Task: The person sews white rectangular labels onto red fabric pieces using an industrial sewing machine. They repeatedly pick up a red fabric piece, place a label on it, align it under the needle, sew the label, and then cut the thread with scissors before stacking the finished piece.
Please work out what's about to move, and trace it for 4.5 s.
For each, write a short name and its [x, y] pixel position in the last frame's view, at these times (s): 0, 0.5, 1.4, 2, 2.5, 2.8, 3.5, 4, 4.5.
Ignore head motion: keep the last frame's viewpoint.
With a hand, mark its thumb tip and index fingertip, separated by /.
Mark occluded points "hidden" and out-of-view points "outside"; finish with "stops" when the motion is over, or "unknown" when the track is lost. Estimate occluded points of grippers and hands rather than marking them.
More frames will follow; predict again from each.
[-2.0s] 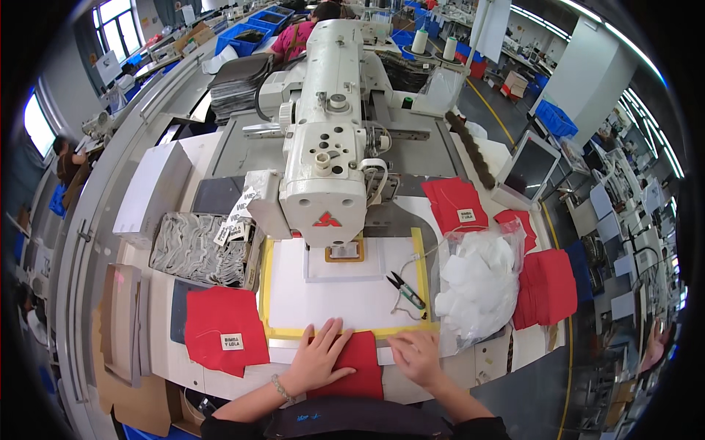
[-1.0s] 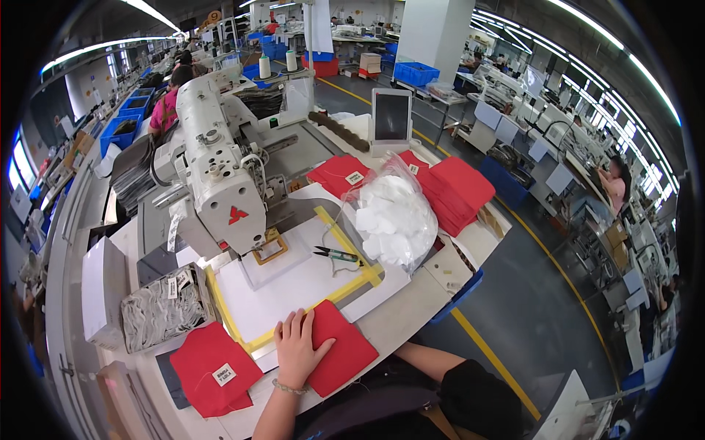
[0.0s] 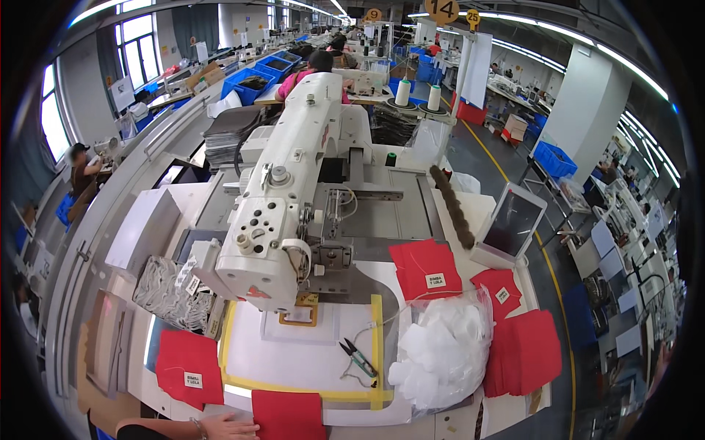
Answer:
green and black thread snips: [358, 357] [358, 357] [358, 357] [352, 355] [375, 355] [367, 356] stops
stack of red fabric pieces: [289, 416] [289, 416] [289, 416] [293, 423] [295, 425] [299, 403] [300, 400] [299, 399] [284, 397]
red fabric piece: [289, 415] [289, 415] [289, 415] [294, 421] [296, 423] [300, 401] [301, 399] [300, 397] [307, 386]
left hand: outside/[255, 436] outside/[256, 432] outside/[277, 425] [293, 409]/[288, 379] [298, 402]/[296, 393] [304, 381]/[309, 370] [304, 383]/[305, 380] [301, 385]/[302, 385] [300, 379]/[304, 372]
right hand: [354, 376]/[361, 364] [364, 384]/[370, 372] outside [352, 371]/[351, 354] [386, 364]/[384, 351] [356, 377]/[356, 362] [333, 400]/[338, 383] [333, 402]/[338, 387] [333, 404]/[324, 383]

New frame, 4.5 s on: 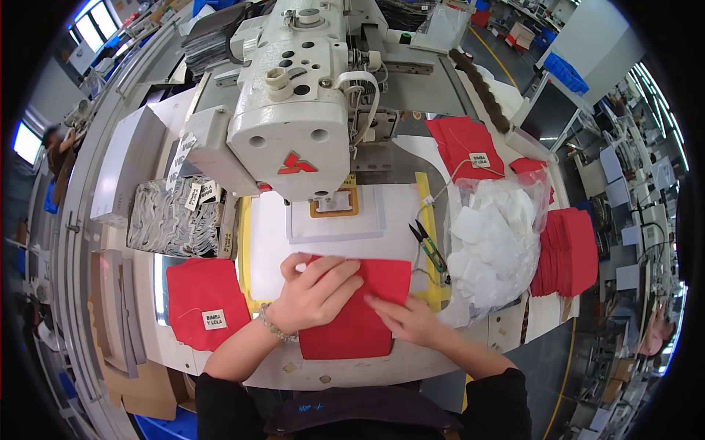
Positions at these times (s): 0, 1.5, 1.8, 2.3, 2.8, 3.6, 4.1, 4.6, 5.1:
red fabric piece: [358, 297] [332, 211] stops
left hand: [347, 289]/[353, 279] [306, 249]/[301, 230] [303, 255]/[296, 236] [303, 253]/[296, 235] [300, 253]/[296, 238] [298, 252]/[297, 234] [296, 255]/[296, 236] stops
right hand: [383, 314]/[374, 290] [372, 240]/[367, 227] [372, 241]/[369, 226] [374, 243]/[369, 228] [385, 248]/[383, 233] [388, 249]/[380, 224] [391, 251]/[381, 229] [393, 251]/[382, 231] [388, 251]/[377, 237]

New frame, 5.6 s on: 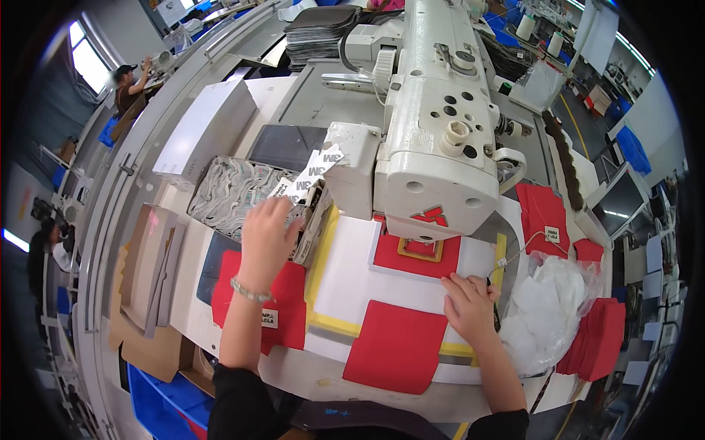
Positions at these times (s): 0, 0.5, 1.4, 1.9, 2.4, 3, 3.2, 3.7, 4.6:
white BIMBA Y LOLA label: [282, 191] [257, 203] [410, 273] [424, 246] [418, 246] stops
left hand: [304, 228]/[300, 202] [267, 197]/[268, 192] [395, 274]/[401, 263] [406, 268]/[417, 255] [400, 273]/[408, 249] stops
right hand: [449, 300]/[446, 283] [449, 297]/[449, 281] [423, 278]/[420, 273] [433, 260]/[430, 254] [431, 257]/[427, 248] [435, 261]/[428, 251] [436, 255]/[431, 248] [431, 262]/[432, 253] [430, 269]/[427, 254]

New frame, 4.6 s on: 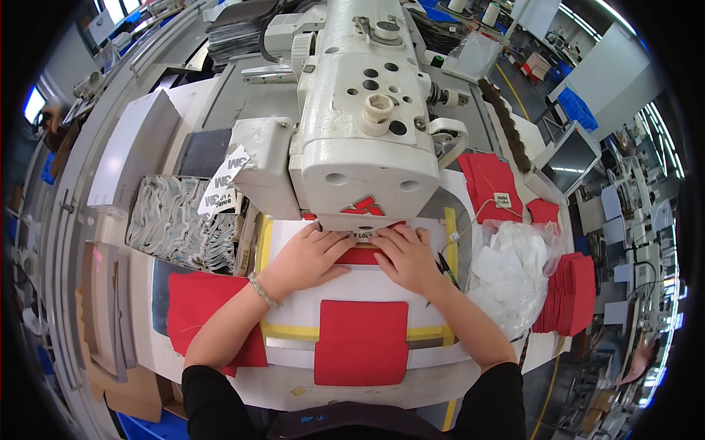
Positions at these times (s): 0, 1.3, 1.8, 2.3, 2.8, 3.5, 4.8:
green and black thread snips: [445, 268] [445, 277] [419, 228] [392, 242] [396, 240] [409, 227] [464, 280]
red fabric piece: [360, 252] [380, 245] [380, 246] [376, 249] [380, 250] [379, 247] [354, 250]
left hand: [345, 269]/[351, 240] [354, 281]/[361, 251] [369, 273]/[371, 238] [369, 272]/[370, 238] [370, 273]/[373, 243] [372, 272]/[375, 241] [343, 261]/[332, 223]
right hand: [379, 256]/[374, 241] [450, 288]/[454, 279] [417, 235]/[422, 222] [398, 250]/[405, 242] [397, 246]/[402, 239] [408, 235]/[414, 226] [373, 249]/[359, 239]

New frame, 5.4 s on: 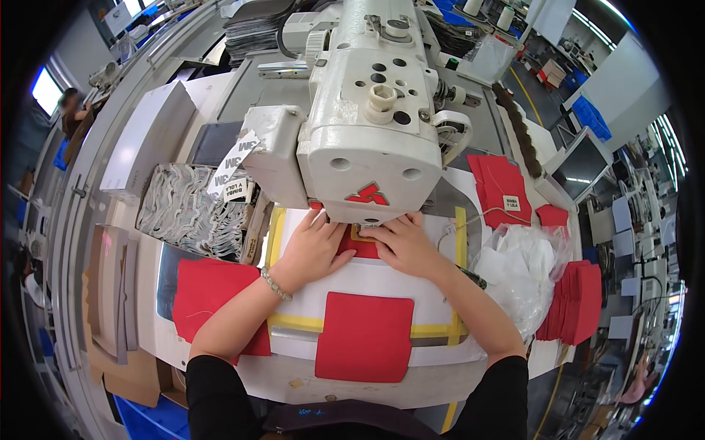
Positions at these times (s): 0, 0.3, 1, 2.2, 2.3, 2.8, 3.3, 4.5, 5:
red fabric piece: [359, 243] [362, 244] [363, 244] [361, 232] [360, 231] [346, 238] [347, 240] [347, 235] [348, 230]
white BIMBA Y LOLA label: [369, 231] [370, 229] [368, 231] hidden hidden [347, 228] [353, 228] [354, 227] [359, 228]
left hand: [351, 253]/[344, 219] [352, 251]/[344, 220] [348, 251]/[345, 219] [343, 235]/[343, 213] [342, 236]/[342, 214] [325, 241]/[321, 218] [330, 244]/[343, 231] [327, 240]/[346, 227] [326, 230]/[342, 219]
right hand: [380, 244]/[368, 233] [389, 248]/[375, 235] [385, 252]/[375, 236] [385, 249]/[378, 225] [385, 251]/[378, 226] [362, 262]/[356, 237] [363, 263]/[359, 241] [361, 261]/[360, 250] [360, 254]/[359, 246]

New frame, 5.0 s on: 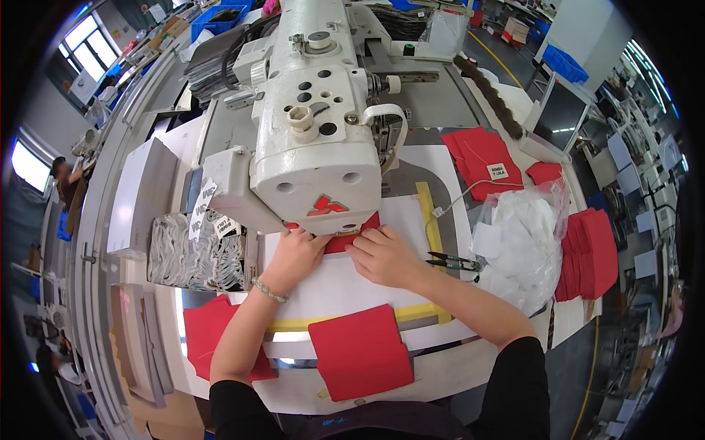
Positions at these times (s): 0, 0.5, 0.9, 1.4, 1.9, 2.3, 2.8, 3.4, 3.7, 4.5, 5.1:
green and black thread snips: [454, 262] [454, 262] [454, 262] [454, 262] [454, 262] [454, 262] [454, 262] [401, 262] [363, 263] [401, 257] [430, 279]
red fabric piece: [340, 239] [345, 236] [359, 241] [359, 240] [357, 256] [363, 272] [363, 272] [324, 299] [317, 303] [287, 287] [226, 338]
white BIMBA Y LOLA label: [350, 234] [355, 233] [359, 232] [359, 232] [357, 258] [364, 285] [364, 284] [339, 307] [331, 310] [265, 335] [229, 346]
left hand: [320, 244]/[332, 230] [315, 253]/[319, 235] [325, 265]/[324, 250] [353, 266]/[336, 260] [332, 292]/[335, 287] [336, 322]/[345, 308] [335, 319]/[346, 305] [339, 358]/[353, 346] [329, 361]/[343, 350] [249, 316]/[247, 310] [201, 359]/[194, 351]
right hand: [356, 259]/[354, 252] [383, 246]/[382, 244] [400, 251]/[401, 250] [396, 241]/[398, 240] [406, 278]/[402, 276] [427, 303]/[426, 288] [469, 273]/[468, 261] [414, 264]/[392, 242] [379, 264]/[354, 251] [415, 261]/[402, 240] [436, 284]/[432, 260]

